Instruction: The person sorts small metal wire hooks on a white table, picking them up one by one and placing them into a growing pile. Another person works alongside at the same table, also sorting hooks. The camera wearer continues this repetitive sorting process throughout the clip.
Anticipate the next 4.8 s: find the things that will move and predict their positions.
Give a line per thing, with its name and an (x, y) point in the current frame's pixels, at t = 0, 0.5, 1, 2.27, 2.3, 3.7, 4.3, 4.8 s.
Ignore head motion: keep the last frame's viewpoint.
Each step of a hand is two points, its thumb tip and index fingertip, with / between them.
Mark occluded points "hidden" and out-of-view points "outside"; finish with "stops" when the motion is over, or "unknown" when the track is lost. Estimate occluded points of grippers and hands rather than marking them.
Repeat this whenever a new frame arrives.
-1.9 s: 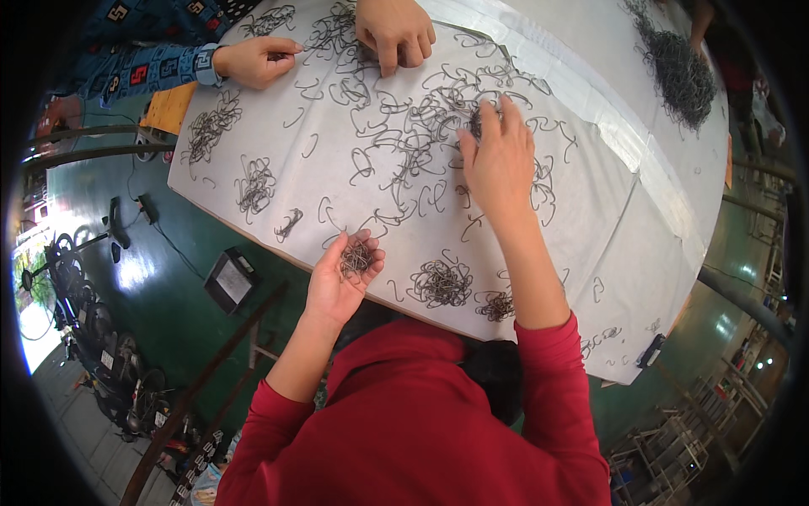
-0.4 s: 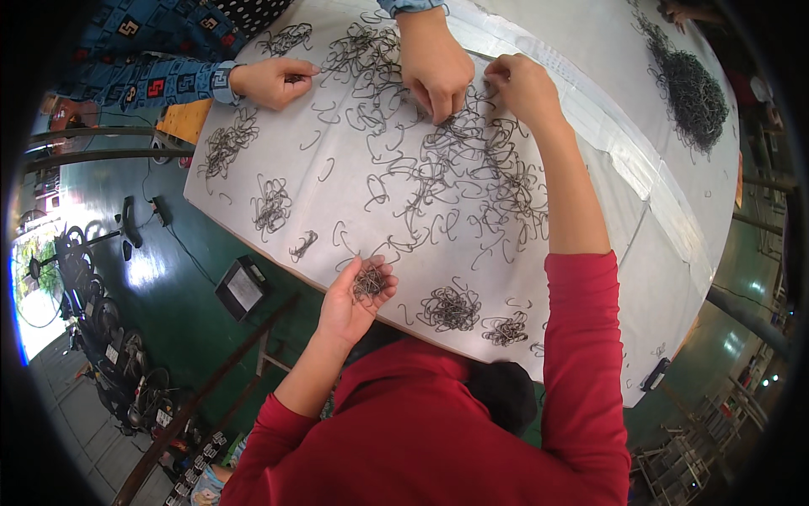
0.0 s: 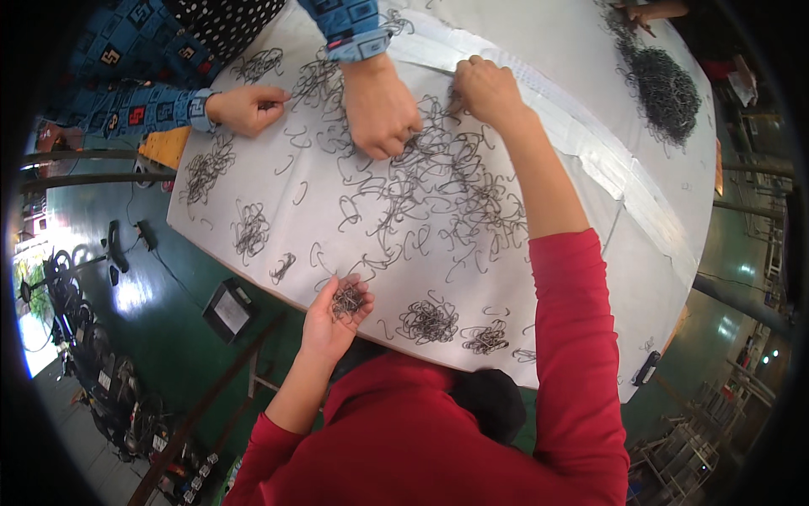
bunch of loose wire hooks: (461, 171) (464, 173) (443, 189) (401, 172) (398, 166) (389, 201) stops
left hand: (330, 278)/(354, 279) (332, 275)/(354, 277) (332, 269)/(355, 268) (338, 262)/(361, 263) (338, 262)/(361, 262) (413, 292)/(405, 301) (410, 303)/(416, 291) (370, 319)/(377, 296)
right hand: (464, 82)/(464, 76) (492, 149)/(501, 133) (453, 172)/(465, 135) (406, 206)/(401, 147) (400, 191)/(397, 134) (475, 226)/(475, 192) (524, 306)/(523, 290) (476, 344)/(475, 331)

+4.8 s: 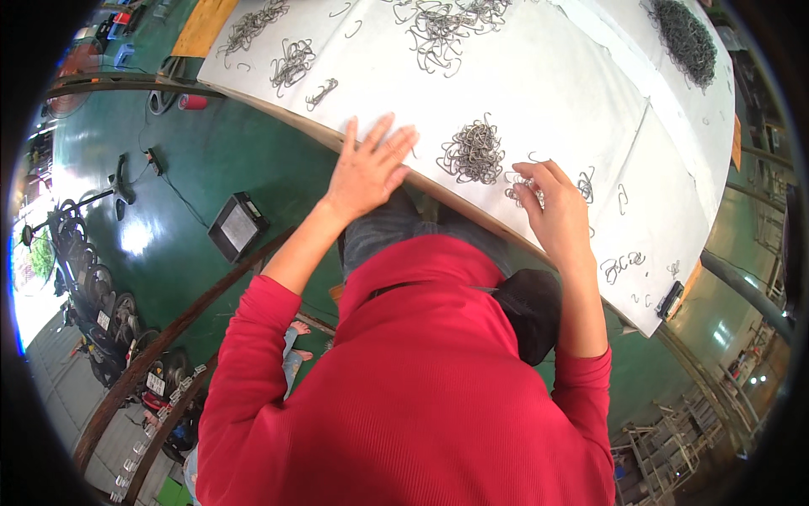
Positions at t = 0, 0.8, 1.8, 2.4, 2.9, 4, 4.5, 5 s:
left hand: (404, 167)/(415, 137) (490, 178)/(490, 112) (386, 163)/(392, 143) unknown
right hand: (522, 188)/(520, 173) (546, 134)/(539, 120) (469, 141)/(466, 139) (476, 104)/(479, 98) (505, 91)/(498, 76) (526, 139)/(507, 130) (532, 138)/(520, 124) (526, 132)/(511, 116)

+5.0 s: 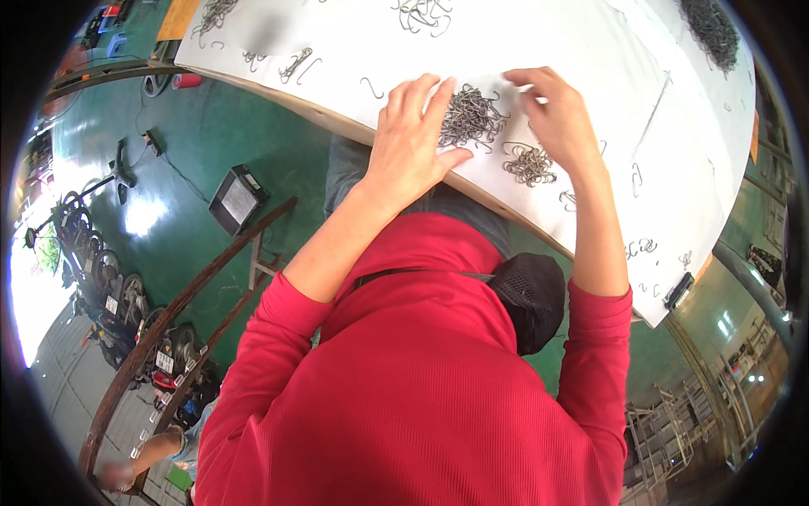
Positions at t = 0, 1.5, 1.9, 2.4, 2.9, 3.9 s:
large tangled clump of wire hooks: (710, 29) hidden hidden hidden hidden (690, 13)
left hand: (466, 150)/(456, 82) (581, 13)/(598, 5) outside outside outside outside

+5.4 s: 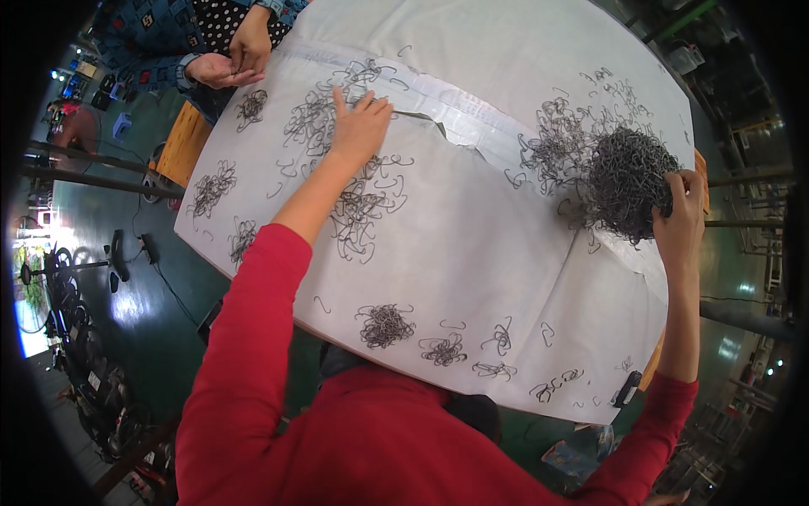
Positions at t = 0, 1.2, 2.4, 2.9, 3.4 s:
large tangled clump of wire hooks: (629, 183) (636, 215) (616, 172) (565, 127) hidden
left hand: (386, 119)/(391, 103) (452, 237)/(482, 221) (466, 230)/(476, 201) (464, 230)/(476, 204) (462, 218)/(475, 199)
right hand: (664, 208)/(671, 179) (685, 229)/(691, 202) (669, 143)/(669, 117) (602, 83)/(592, 61) (536, 202)/(534, 201)

